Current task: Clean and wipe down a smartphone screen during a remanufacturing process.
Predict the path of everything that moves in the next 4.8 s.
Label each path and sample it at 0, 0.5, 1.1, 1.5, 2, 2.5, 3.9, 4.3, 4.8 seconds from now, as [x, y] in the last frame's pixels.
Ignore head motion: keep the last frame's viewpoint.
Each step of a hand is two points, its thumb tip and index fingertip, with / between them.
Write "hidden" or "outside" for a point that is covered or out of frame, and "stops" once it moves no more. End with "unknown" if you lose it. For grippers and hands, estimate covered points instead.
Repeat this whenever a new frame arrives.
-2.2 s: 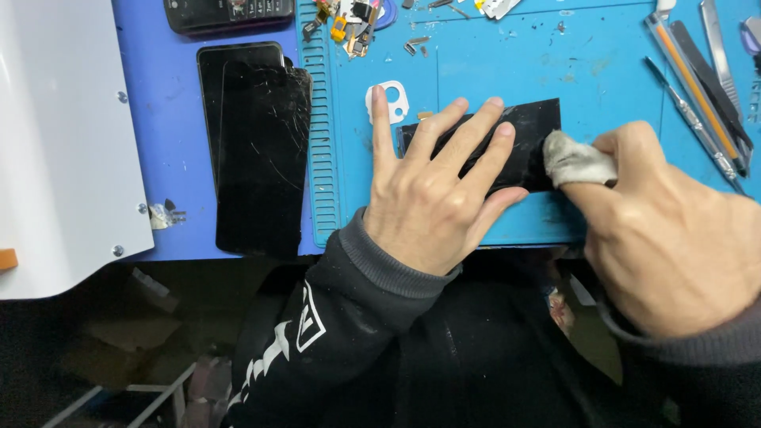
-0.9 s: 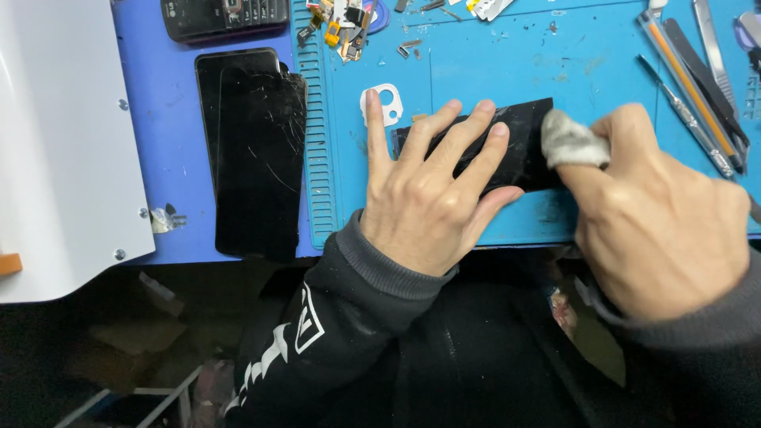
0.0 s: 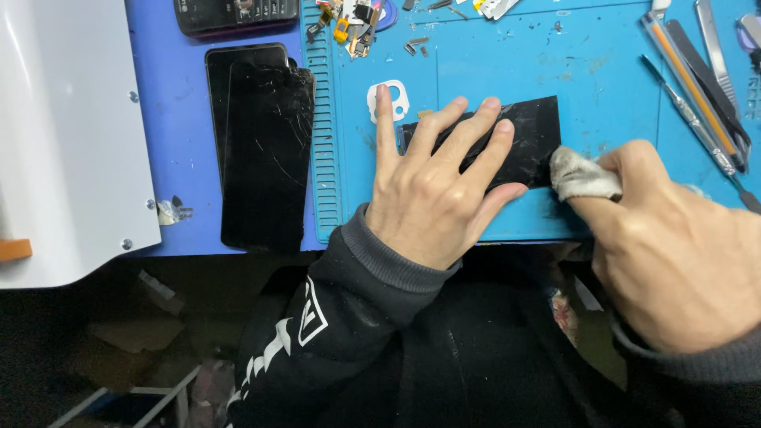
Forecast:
stained white cleaning cloth: [583, 176] [645, 186] [557, 120] [581, 162] [568, 132] [547, 131] [537, 127] [540, 166] [541, 122]
left hand: [513, 191]/[503, 126] [517, 196]/[494, 115] [513, 178]/[496, 105] [514, 177]/[496, 105] [517, 176]/[497, 106] [514, 177]/[494, 105] [510, 188]/[499, 107] [495, 184]/[482, 88] [495, 180]/[480, 87]
right hand: [607, 218]/[562, 169] [650, 222]/[628, 199] [579, 152]/[559, 132] [613, 202]/[574, 172] [589, 168]/[569, 146] [568, 166]/[551, 149] [555, 161]/[542, 144] [565, 208]/[540, 187] [565, 160]/[541, 142]

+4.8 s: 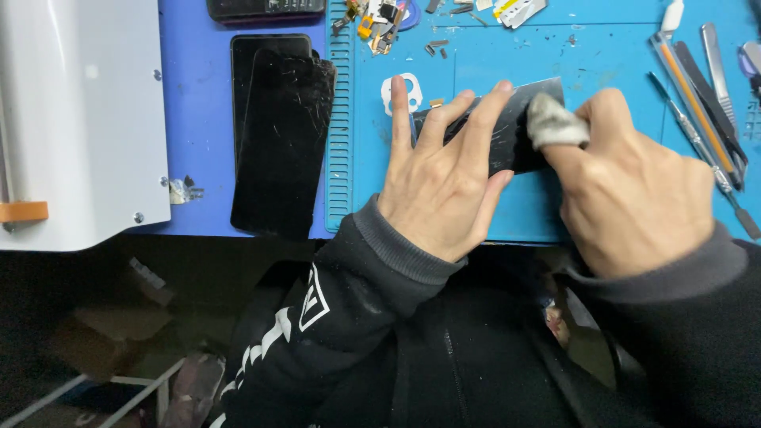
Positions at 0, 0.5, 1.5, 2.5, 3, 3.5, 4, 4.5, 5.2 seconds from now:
black smartphone display panel: [492, 136] [496, 137] [496, 139] [502, 134] [510, 141] [568, 146] [558, 143] [553, 132] [543, 125]
stained white cleaning cloth: [554, 122] [552, 104] [582, 209] [644, 174] [631, 179] [677, 193] [647, 193] [620, 163] [586, 102]
left hand: [504, 176]/[501, 81] [507, 180]/[506, 80] [510, 185]/[499, 85] [475, 185]/[462, 69] [466, 188]/[502, 88] [548, 116]/[559, 36] [523, 203]/[520, 106] [526, 190]/[531, 92] [523, 180]/[528, 90]
right hand: [574, 160]/[552, 142] [570, 145]/[550, 117] [638, 268]/[573, 223] [651, 218]/[628, 179] [634, 221]/[613, 184] [673, 236]/[652, 199] [646, 237]/[626, 201] [621, 201]/[597, 166] [598, 146]/[579, 97]

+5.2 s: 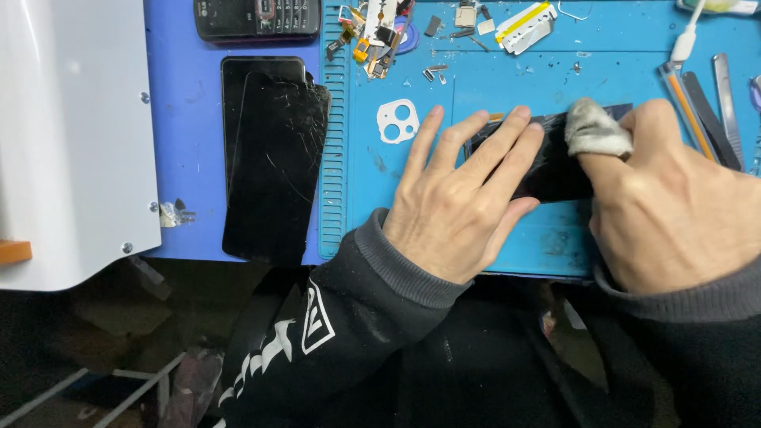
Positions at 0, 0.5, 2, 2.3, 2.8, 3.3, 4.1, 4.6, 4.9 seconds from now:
stained white cleaning cloth: [596, 131] [600, 159] [577, 173] [588, 177] [583, 176] [595, 150] [619, 155] [629, 177] [615, 167]
left hand: [529, 210]/[537, 122] [531, 213]/[532, 131] [531, 209]/[534, 128] [534, 208]/[521, 93] [533, 208]/[522, 103] [533, 208]/[526, 106] [534, 212]/[523, 119] stops
right hand: [608, 176]/[589, 125] [620, 206]/[581, 157] [612, 223]/[568, 184] [615, 217]/[566, 181] [615, 234]/[563, 171] [613, 199]/[593, 170] [638, 206]/[607, 175] [643, 230]/[608, 184] [624, 213]/[607, 184]

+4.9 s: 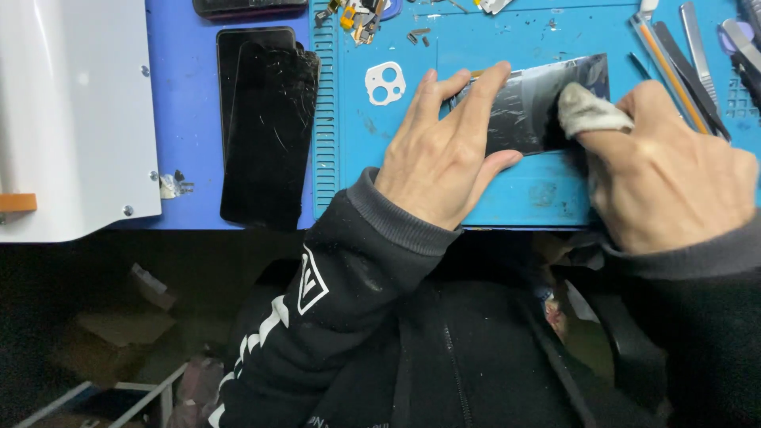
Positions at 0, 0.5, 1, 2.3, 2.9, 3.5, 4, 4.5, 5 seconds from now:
black smartphone display panel: [533, 108] [537, 106] [536, 104] [549, 90] [539, 90] [542, 91] stops
stained white cleaning cloth: [590, 113] [570, 132] [563, 144] [583, 155] [548, 114] [547, 120] [540, 133] [554, 123] [571, 108]
left hand: [517, 161]/[501, 64] [502, 158]/[506, 61] [503, 152]/[503, 60] [492, 131]/[502, 64] [488, 129]/[498, 58] [486, 130]/[496, 60] [488, 133]/[499, 62] [464, 130]/[495, 61] [463, 131]/[498, 61]
right hand: [601, 156]/[584, 132] [596, 177]/[570, 150] [586, 178]/[541, 135] [603, 199]/[565, 161] [565, 162]/[552, 134] [567, 163]/[553, 142] [562, 177]/[542, 149] [574, 166]/[550, 135] [594, 147]/[562, 114]

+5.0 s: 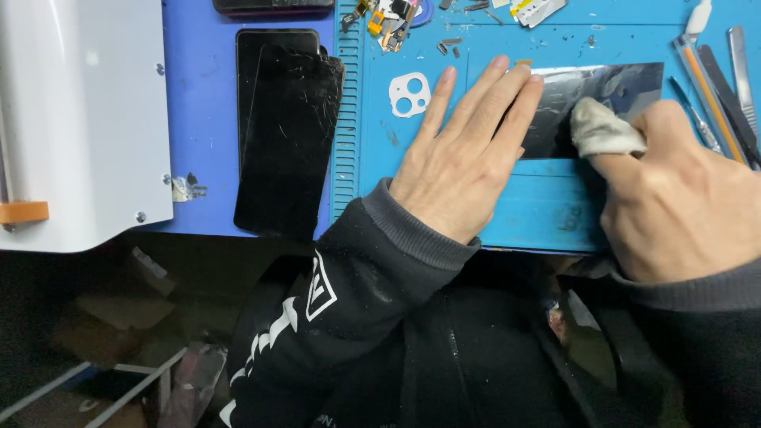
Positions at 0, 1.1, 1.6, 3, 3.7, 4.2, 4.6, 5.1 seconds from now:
black smartphone display panel: [579, 112] [572, 113] [594, 101] [613, 98] [619, 97] [596, 107] [593, 121] [602, 146]
stained white cleaning cloth: [603, 130] [575, 100] [575, 90] [583, 56] [562, 124] [564, 145] [628, 171] [594, 175]
left hand: [487, 146]/[531, 77] [488, 143]/[528, 74] [521, 144]/[550, 56] [519, 136]/[557, 48] [509, 142]/[564, 34] [513, 142]/[549, 47] [539, 174]/[531, 58] [546, 193]/[539, 58]
right hand: [624, 172]/[592, 135] [586, 143]/[569, 101] [596, 127]/[576, 101] [593, 106]/[586, 82] [592, 169]/[565, 141] [596, 185]/[565, 165] [650, 224]/[610, 175] [623, 215]/[585, 178]

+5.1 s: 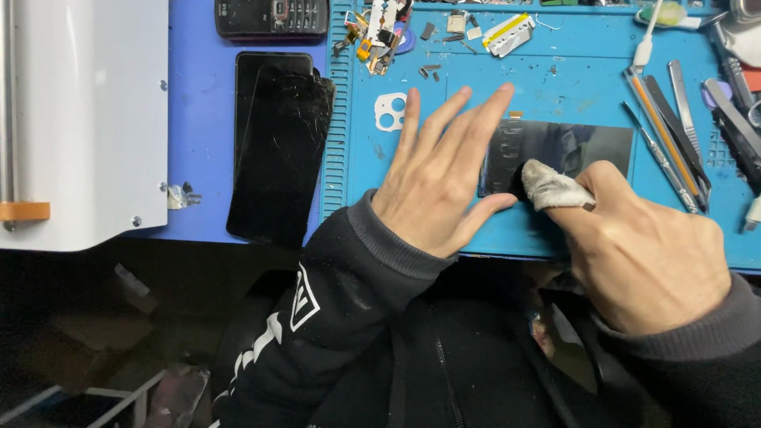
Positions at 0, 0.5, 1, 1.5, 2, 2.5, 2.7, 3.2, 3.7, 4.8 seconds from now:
stained white cleaning cloth: [554, 188] [524, 175] [524, 182] [521, 174] [528, 192] [512, 151] [512, 151] [519, 168] stops
left hand: [512, 204]/[496, 84] [498, 202]/[493, 100] [497, 202]/[489, 97] [499, 204]/[490, 96] [495, 206]/[486, 87] [498, 208]/[476, 72] [501, 209]/[469, 69] stops
right hand: [581, 224]/[547, 191] [546, 208]/[533, 192] [547, 211]/[518, 175] [544, 213]/[530, 196] [551, 229]/[538, 214] [526, 185]/[516, 164] [526, 190]/[521, 167] [537, 207]/[524, 185] [523, 206]/[519, 194] [529, 206]/[525, 187]

